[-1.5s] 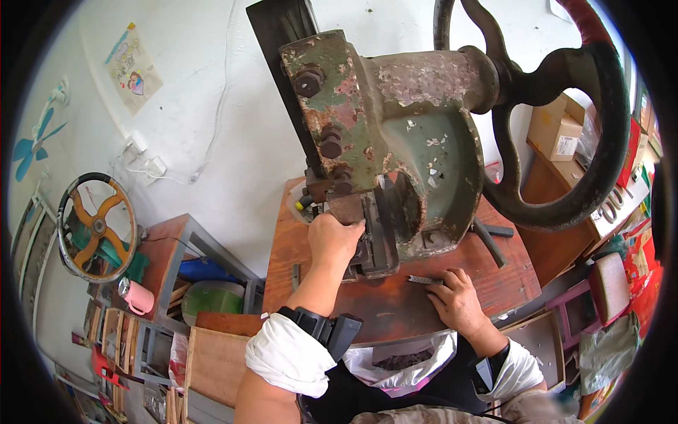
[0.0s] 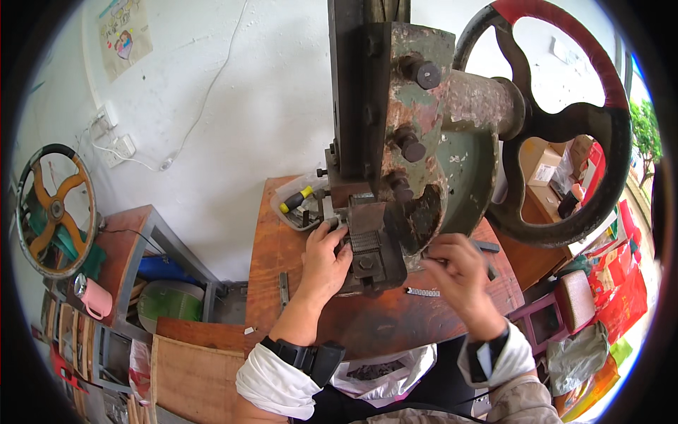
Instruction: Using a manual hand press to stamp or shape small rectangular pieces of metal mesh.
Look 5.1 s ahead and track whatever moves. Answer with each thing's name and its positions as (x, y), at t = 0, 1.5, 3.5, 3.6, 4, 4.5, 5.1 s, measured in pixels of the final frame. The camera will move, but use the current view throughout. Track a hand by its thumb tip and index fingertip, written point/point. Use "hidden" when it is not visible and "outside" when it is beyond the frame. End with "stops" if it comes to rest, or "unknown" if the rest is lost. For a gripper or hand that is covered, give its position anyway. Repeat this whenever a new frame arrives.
stack of grey metal mesh strips: (364, 242) (364, 242) (340, 242) (303, 278) (364, 326) (361, 326) (354, 322)
left hand: (347, 248)/(344, 232) (345, 248)/(344, 236) (348, 250)/(327, 240) (307, 287)/(290, 280) (363, 340)/(347, 312) (365, 340)/(346, 309) (364, 328)/(346, 318)

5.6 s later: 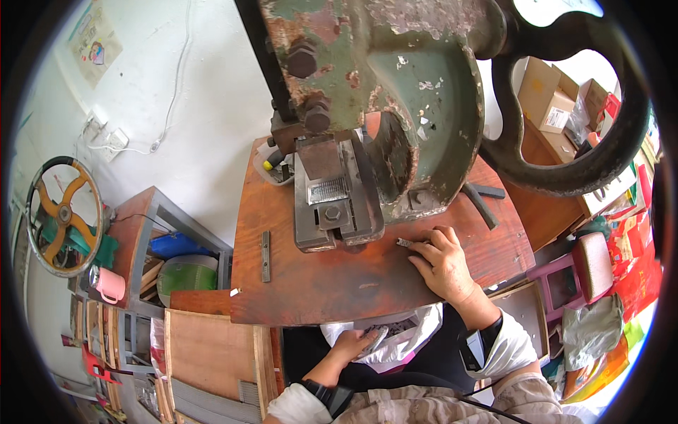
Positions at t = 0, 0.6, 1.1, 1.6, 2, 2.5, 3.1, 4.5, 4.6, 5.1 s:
stack of grey metal mesh strips: hidden (252, 392) (252, 392) (252, 392) (252, 392) (252, 392) (259, 390) (323, 191) (335, 188) (331, 194)
small perforated metal strip: (409, 245) (410, 262) (280, 355) (277, 354) (261, 355) (266, 360) (271, 366) hidden hidden hidden
left hand: (376, 336)/(374, 339) (252, 395)/(239, 388) (256, 393)/(252, 389) (251, 394)/(250, 387) (252, 396)/(248, 389) (249, 398)/(230, 389) (263, 395)/(252, 385) (323, 197)/(303, 197) (338, 185)/(318, 186) (314, 186)/(314, 184)
right hand: (416, 259)/(413, 245) (422, 265)/(414, 254) (279, 354)/(272, 352) (279, 352)/(272, 348) (263, 351)/(253, 347) (259, 382)/(253, 389) (314, 368)/(305, 365) (399, 357)/(389, 349) (405, 354)/(394, 346) (411, 303)/(403, 283)

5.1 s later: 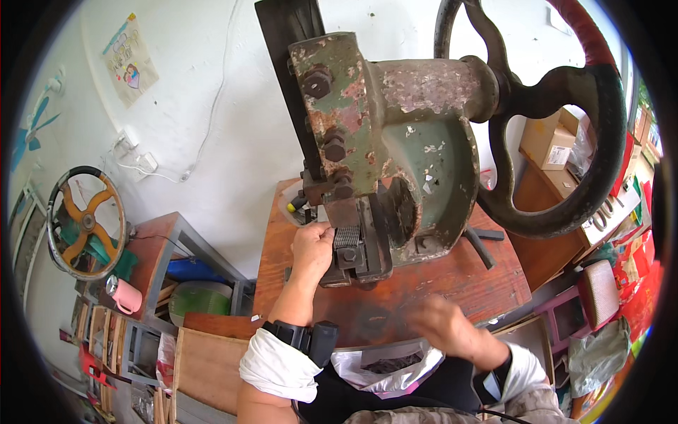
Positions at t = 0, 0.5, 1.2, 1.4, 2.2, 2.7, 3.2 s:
left hand: (332, 230)/(332, 227) (336, 233)/(338, 220) (343, 236)/(341, 224) (344, 236)/(343, 223) (343, 235)/(343, 225) (344, 237)/(342, 227) (341, 241)/(340, 231)
right hand: (412, 333)/(406, 315) (363, 248)/(368, 216) (374, 249)/(377, 222) (374, 247)/(375, 225) (353, 246)/(369, 216) (365, 248)/(368, 227) (557, 1)/(556, 15)

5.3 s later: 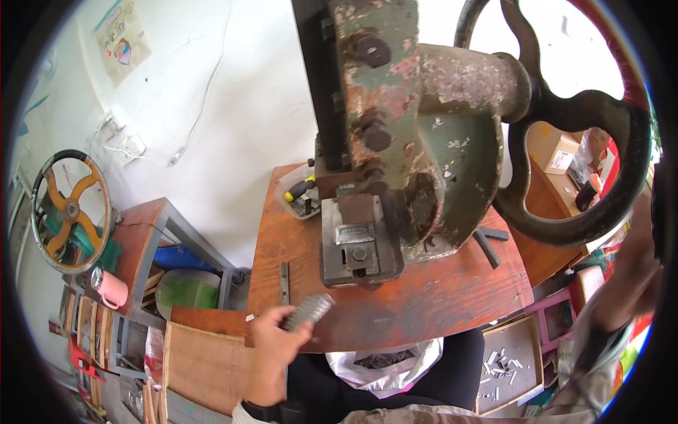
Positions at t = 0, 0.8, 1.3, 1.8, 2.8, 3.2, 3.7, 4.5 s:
stack of grey metal mesh strips: (308, 312) (383, 315) (345, 345) hidden hidden hidden hidden hidden
small perforated metal strip: hidden hidden hidden (263, 385) (263, 385) (275, 391) (278, 390) hidden
left hand: (319, 318)/(307, 305) (387, 327)/(372, 307) (329, 327)/(357, 338) (305, 385)/(298, 378) (264, 408)/(261, 404) (268, 411)/(265, 406) (267, 410)/(266, 406) (264, 412)/(254, 406)

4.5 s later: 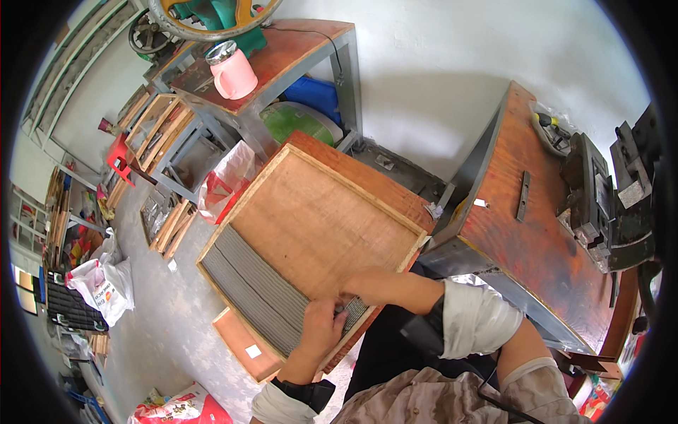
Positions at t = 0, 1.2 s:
stack of grey metal mesh strips: (354, 312) (347, 292)
right hand: (358, 300)/(351, 296) (452, 322)/(449, 312)

